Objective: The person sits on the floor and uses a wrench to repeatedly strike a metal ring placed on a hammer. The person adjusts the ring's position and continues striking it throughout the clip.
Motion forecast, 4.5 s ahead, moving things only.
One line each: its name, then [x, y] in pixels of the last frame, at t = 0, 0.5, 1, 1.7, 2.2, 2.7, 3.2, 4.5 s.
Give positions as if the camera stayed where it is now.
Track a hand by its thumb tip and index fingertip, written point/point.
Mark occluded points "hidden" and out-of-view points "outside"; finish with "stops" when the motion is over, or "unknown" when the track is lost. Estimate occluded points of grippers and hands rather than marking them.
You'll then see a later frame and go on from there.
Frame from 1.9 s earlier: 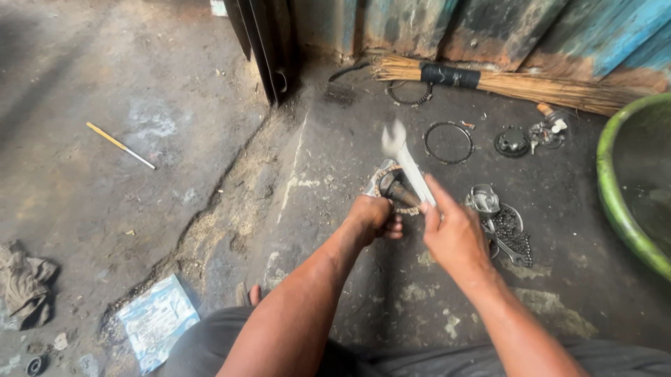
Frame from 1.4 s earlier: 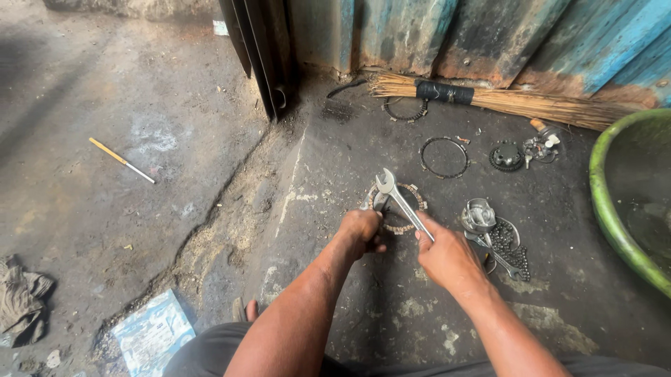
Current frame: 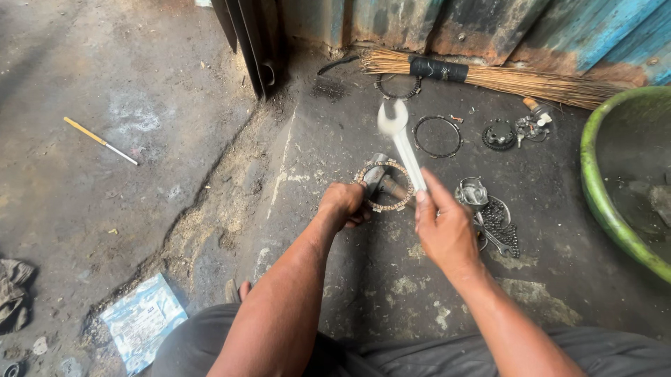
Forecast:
silver open-end wrench: [407, 152] [398, 168] [394, 186] [395, 187] [398, 173] [417, 149] [391, 188] [402, 185]
left hand: [364, 187]/[368, 207] [361, 185]/[360, 207] [362, 183]/[358, 206] [361, 185]/[356, 208] [364, 184]/[355, 209] [365, 183]/[354, 208] [365, 182]/[353, 209] [361, 181]/[341, 179]
right hand: [420, 202]/[425, 177] [414, 202]/[415, 174] [411, 216]/[411, 194] [407, 215]/[409, 192] [414, 207]/[425, 171] [428, 197]/[433, 167] [408, 216]/[404, 190] [417, 215]/[415, 193]

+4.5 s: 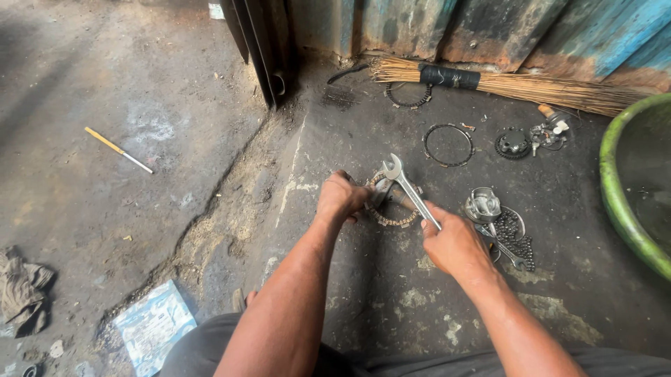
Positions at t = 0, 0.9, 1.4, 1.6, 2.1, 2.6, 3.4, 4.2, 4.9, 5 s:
silver open-end wrench: [412, 194] [409, 178] [409, 161] [407, 194] [417, 186] [411, 190] [412, 187] [406, 197] [411, 168] [403, 193]
left hand: [370, 189]/[351, 187] [378, 199]/[366, 185] [381, 199]/[373, 192] [382, 200]/[372, 189] [380, 197]/[373, 193] stops
right hand: [427, 224]/[425, 202] [427, 214]/[419, 207] [430, 204]/[432, 181] [424, 219]/[424, 200] [432, 219]/[428, 184] [432, 220]/[431, 194] [434, 221]/[436, 208] [426, 223]/[432, 225] [431, 205]/[428, 209] [423, 222]/[423, 232]

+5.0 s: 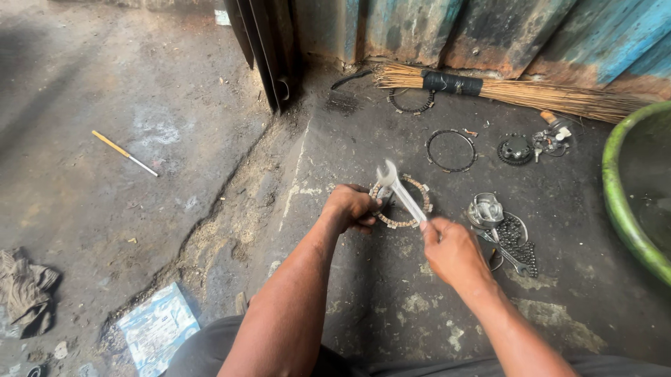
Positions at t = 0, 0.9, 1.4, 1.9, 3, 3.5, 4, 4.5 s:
silver open-end wrench: [406, 198] [421, 166] [407, 200] [412, 175] [406, 198] [413, 180] [411, 197] [415, 181]
right hand: [426, 227]/[425, 237] [440, 206]/[436, 210] [423, 225]/[425, 216] [430, 210]/[434, 193] [423, 228]/[422, 210] [433, 219]/[434, 195] [426, 228]/[427, 207] [431, 216]/[432, 190]

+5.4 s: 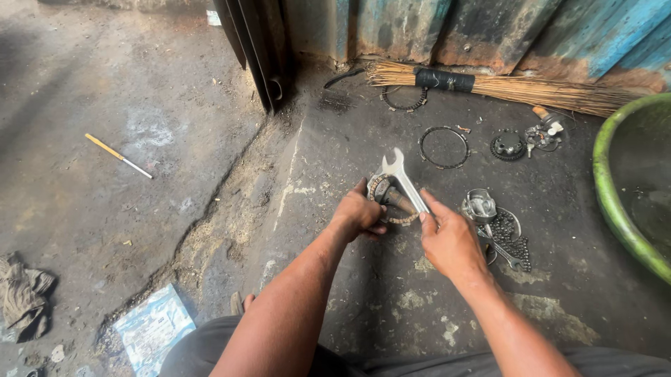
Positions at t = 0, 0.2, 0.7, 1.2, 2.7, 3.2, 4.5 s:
silver open-end wrench: [410, 190] [406, 194] [406, 193] [407, 181] [402, 193] [406, 173] [417, 162]
left hand: [381, 209]/[363, 179] [385, 208]/[369, 182] [372, 190]/[372, 183] [377, 192]/[369, 180] [374, 192]/[379, 181] stops
right hand: [423, 215]/[425, 190] [418, 221]/[418, 199] [419, 220]/[422, 198] [426, 216]/[426, 192] [413, 220]/[411, 191] [418, 204]/[421, 179] [430, 200]/[432, 174]

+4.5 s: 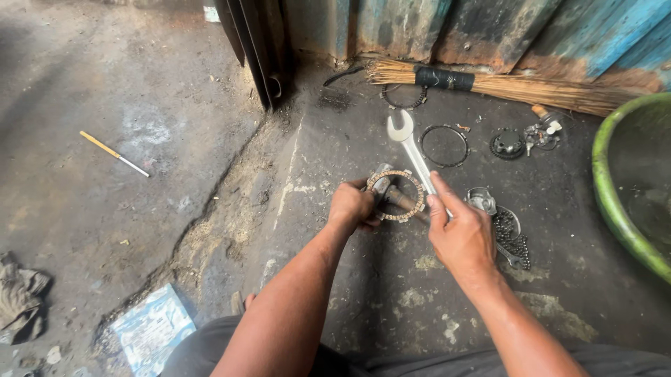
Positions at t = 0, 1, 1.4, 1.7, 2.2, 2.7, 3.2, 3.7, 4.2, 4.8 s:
silver open-end wrench: [417, 160] [406, 170] [398, 182] [403, 175] [403, 185] [399, 196] [407, 172] [407, 180] [397, 195] [396, 187]
right hand: [430, 198]/[432, 173] [420, 211]/[421, 183] [421, 221]/[414, 198] [420, 209]/[417, 179] [419, 213]/[419, 186] [415, 224]/[414, 200] [422, 208]/[424, 183] [426, 213]/[426, 188] [412, 220]/[412, 197] [416, 218]/[412, 194]

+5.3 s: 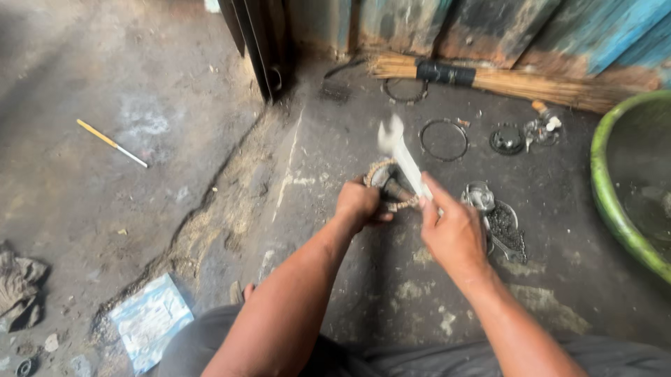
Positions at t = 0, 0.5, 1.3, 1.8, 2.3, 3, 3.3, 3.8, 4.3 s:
silver open-end wrench: [409, 167] [403, 183] [400, 185] [410, 154] [400, 179] [409, 159] [405, 160] [399, 181] [401, 168]
left hand: [375, 191]/[378, 179] [373, 193]/[363, 179] [375, 190]/[366, 174] stops
right hand: [422, 198]/[423, 173] [416, 210]/[416, 190] [414, 213]/[415, 193] [421, 198]/[425, 175] [414, 202]/[414, 182] [420, 193]/[421, 170] [418, 196]/[420, 171] [416, 208]/[414, 186] [419, 204]/[418, 183]

